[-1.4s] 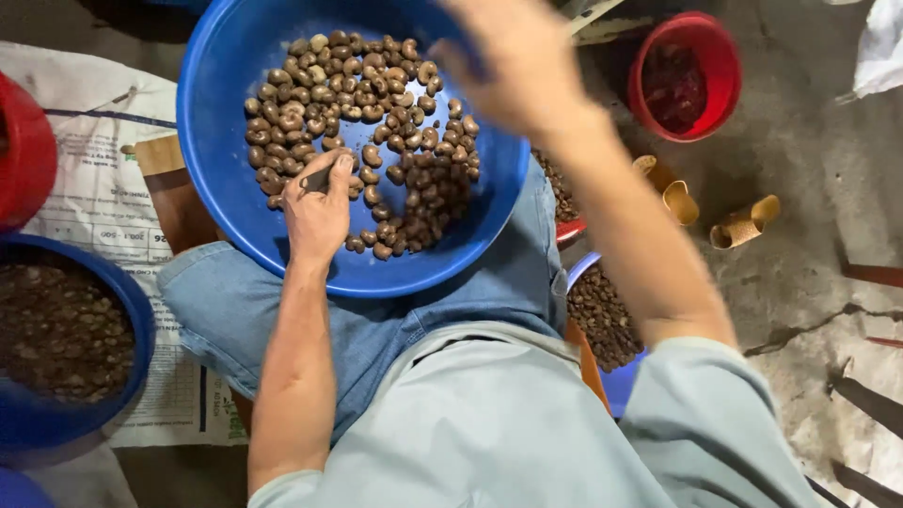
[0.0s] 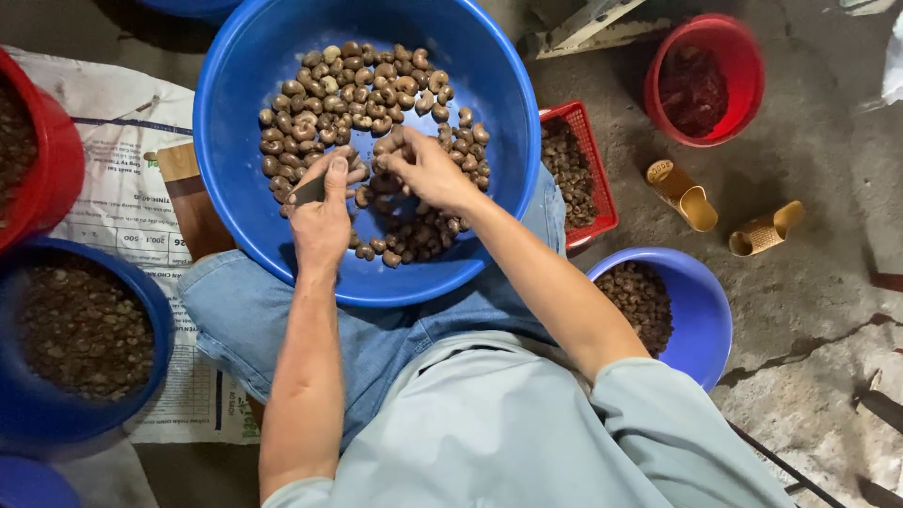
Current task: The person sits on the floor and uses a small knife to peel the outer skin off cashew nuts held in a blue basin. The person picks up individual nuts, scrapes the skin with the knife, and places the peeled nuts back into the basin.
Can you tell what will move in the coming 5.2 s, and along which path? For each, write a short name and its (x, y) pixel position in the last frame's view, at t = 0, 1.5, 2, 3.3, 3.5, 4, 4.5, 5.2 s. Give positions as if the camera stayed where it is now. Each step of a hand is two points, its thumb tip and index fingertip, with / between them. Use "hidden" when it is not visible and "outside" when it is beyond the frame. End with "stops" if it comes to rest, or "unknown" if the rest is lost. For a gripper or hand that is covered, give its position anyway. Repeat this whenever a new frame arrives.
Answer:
handful of cashew nuts: (388, 152) (378, 167) stops
left hand: (337, 163)/(350, 151) (354, 161)/(364, 154) (354, 163)/(362, 156) (362, 165)/(368, 154) (365, 163)/(371, 152) (349, 162)/(357, 150) stops
right hand: (381, 160)/(381, 152) (371, 177)/(376, 153) (373, 176)/(385, 157) (377, 171)/(383, 165) (372, 170)/(366, 147) (373, 170)/(367, 146) (374, 166)/(373, 143) (369, 174)/(374, 145)

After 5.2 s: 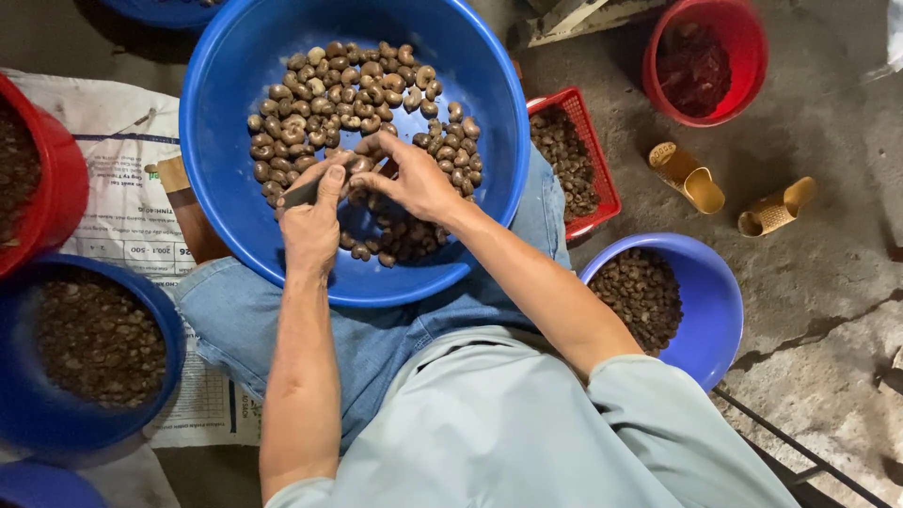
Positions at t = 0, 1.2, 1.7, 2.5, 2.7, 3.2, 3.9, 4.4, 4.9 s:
small dark knife: (303, 193) (313, 186) (326, 180) (320, 182) (326, 184) (309, 187) (306, 189) (302, 187) (294, 190)
handful of cashew nuts: (361, 169) (631, 169) hidden hidden hidden hidden hidden hidden hidden
right hand: (354, 175)/(359, 146) (610, 161)/(624, 158) (644, 284)/(668, 298) (457, 144)/(437, 130) (443, 150)/(431, 133) (374, 149)/(363, 138) (367, 166)/(361, 140) (357, 176)/(359, 146) (358, 165)/(357, 137)

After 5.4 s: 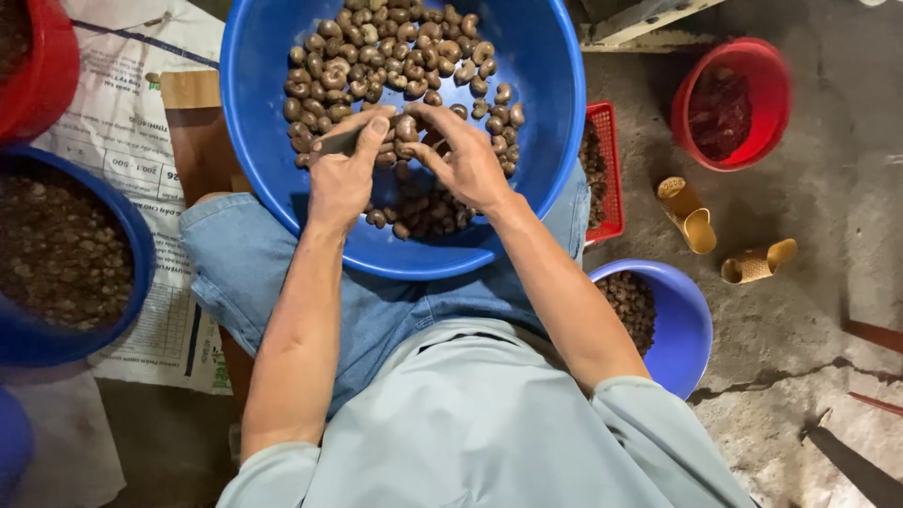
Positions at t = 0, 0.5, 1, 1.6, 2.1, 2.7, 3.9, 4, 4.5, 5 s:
small dark knife: (340, 143) (346, 142) (354, 148) (358, 151) (352, 149) (357, 150) (337, 141) (334, 141) (337, 142) (345, 140)
handful of cashew nuts: (406, 133) (413, 135) (415, 134) (415, 137) (414, 134) (418, 125) (480, 111) (557, 127) (638, 310) hidden
left hand: (383, 118)/(393, 109) (393, 121)/(401, 115) (399, 125)/(407, 113) (405, 130)/(411, 123) (402, 129)/(409, 119) (407, 129)/(414, 119) (381, 117)/(392, 109) (376, 114)/(386, 109) (379, 115)/(387, 112) (377, 123)/(389, 116)
right hand: (408, 143)/(409, 107) (412, 142)/(409, 102) (408, 141)/(408, 103) (412, 145)/(409, 104) (405, 143)/(408, 104) (411, 140)/(410, 98) (455, 123)/(477, 85) (529, 127)/(562, 94) (621, 305)/(641, 305) (625, 166)/(640, 146)

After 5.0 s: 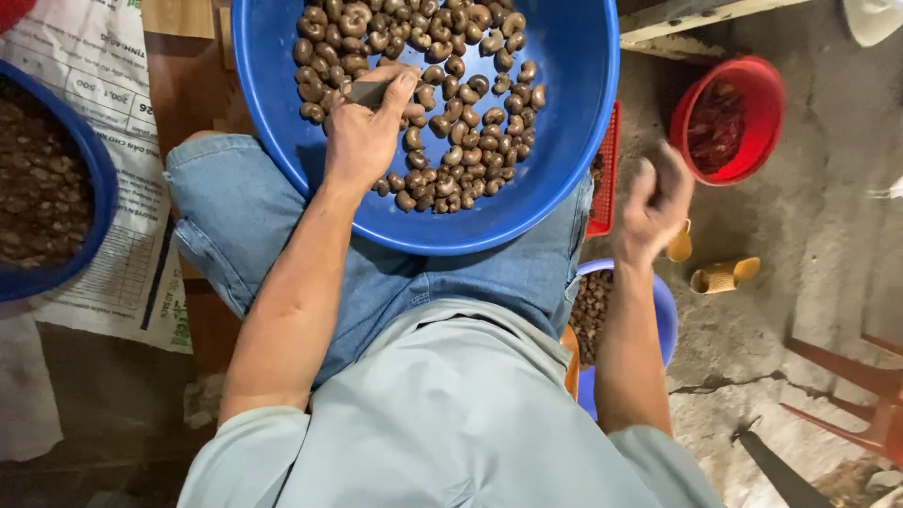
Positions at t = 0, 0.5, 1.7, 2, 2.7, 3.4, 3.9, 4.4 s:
handful of cashew nuts: hidden hidden (444, 106) (444, 102) (446, 99) (443, 101) (445, 105) (656, 180)
left hand: (408, 80)/(417, 75) (392, 75)/(403, 67) (425, 84)/(440, 79) (421, 84)/(438, 84) (413, 77)/(432, 72) (428, 87)/(440, 80) (425, 83)/(438, 79) (399, 83)/(411, 68)
right hand: (647, 166)/(666, 148) (466, 49)/outside (453, 100)/(443, 69) (452, 100)/(450, 69) (455, 100)/(448, 65) (448, 106)/(448, 69) (450, 104)/(450, 75) (644, 170)/(663, 158)

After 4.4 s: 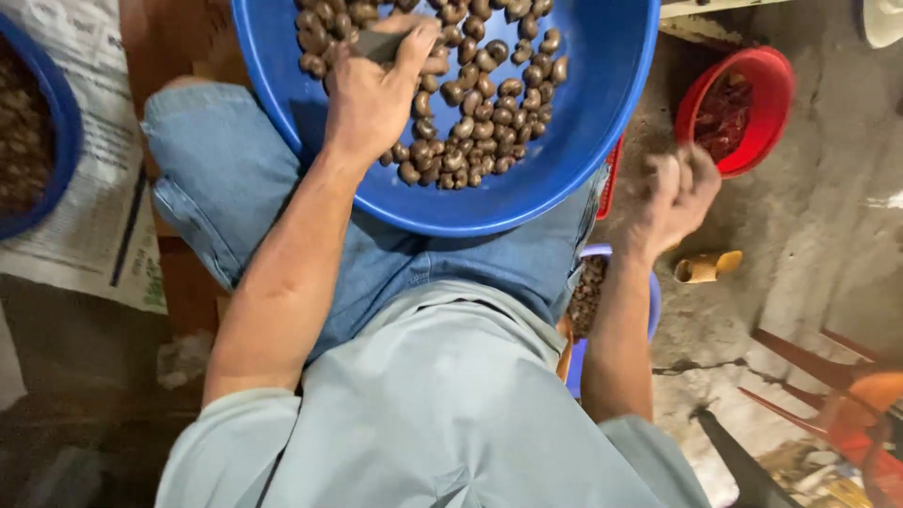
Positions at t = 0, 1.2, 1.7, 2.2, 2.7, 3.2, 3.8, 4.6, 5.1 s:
small dark knife: (378, 45) (397, 59) (391, 57) (412, 72) (392, 61) (388, 61) (385, 58) (394, 71) (394, 67)
left hand: (424, 43)/(437, 27) (417, 45)/(422, 45) (432, 40)/(443, 24) (461, 52)/(470, 33) (449, 46)/(465, 44) (446, 51)/(459, 49) (445, 41)/(463, 37) (456, 59)/(471, 50) (455, 61)/(473, 49)
right hand: (669, 163)/(690, 152) (423, 169)/(396, 146) (470, 64)/(472, 48) (480, 58)/(475, 32) (464, 70)/(467, 33) (456, 82)/(461, 40) (472, 71)/(467, 35) (456, 81)/(469, 41) (469, 77)/(469, 45)

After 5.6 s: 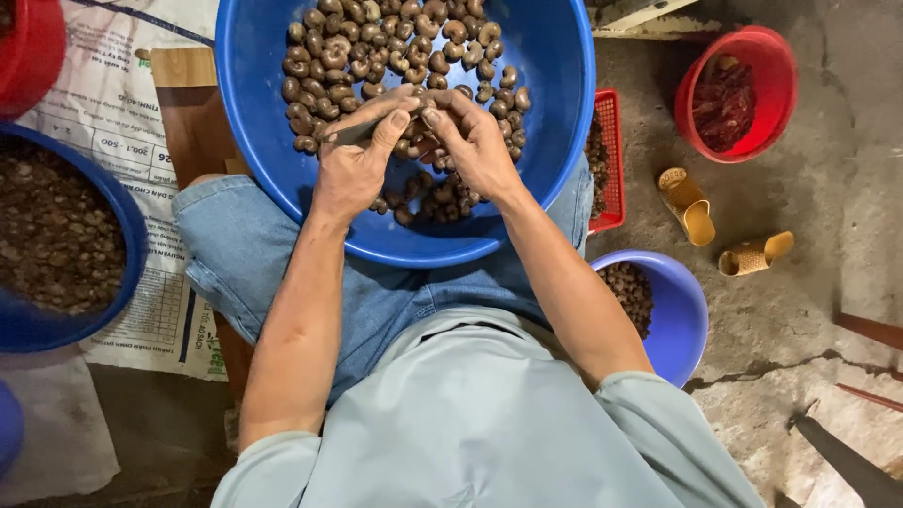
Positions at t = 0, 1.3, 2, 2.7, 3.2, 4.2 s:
small dark knife: (354, 131) (352, 122) (364, 117) (376, 138) (362, 133) (365, 135)
handful of cashew nuts: (422, 124) (637, 277) hidden hidden hidden hidden
handful of cashew nuts: hidden hidden hidden (446, 128) (437, 128) (422, 132)
left hand: (404, 116)/(417, 102) (383, 110)/(400, 94) (387, 107)/(405, 113) (409, 127)/(424, 110) stops
right hand: (427, 112)/(417, 101) (632, 263)/(642, 256) (441, 199)/(427, 181) (444, 117)/(444, 102) (434, 127)/(438, 96) (411, 142)/(418, 106)

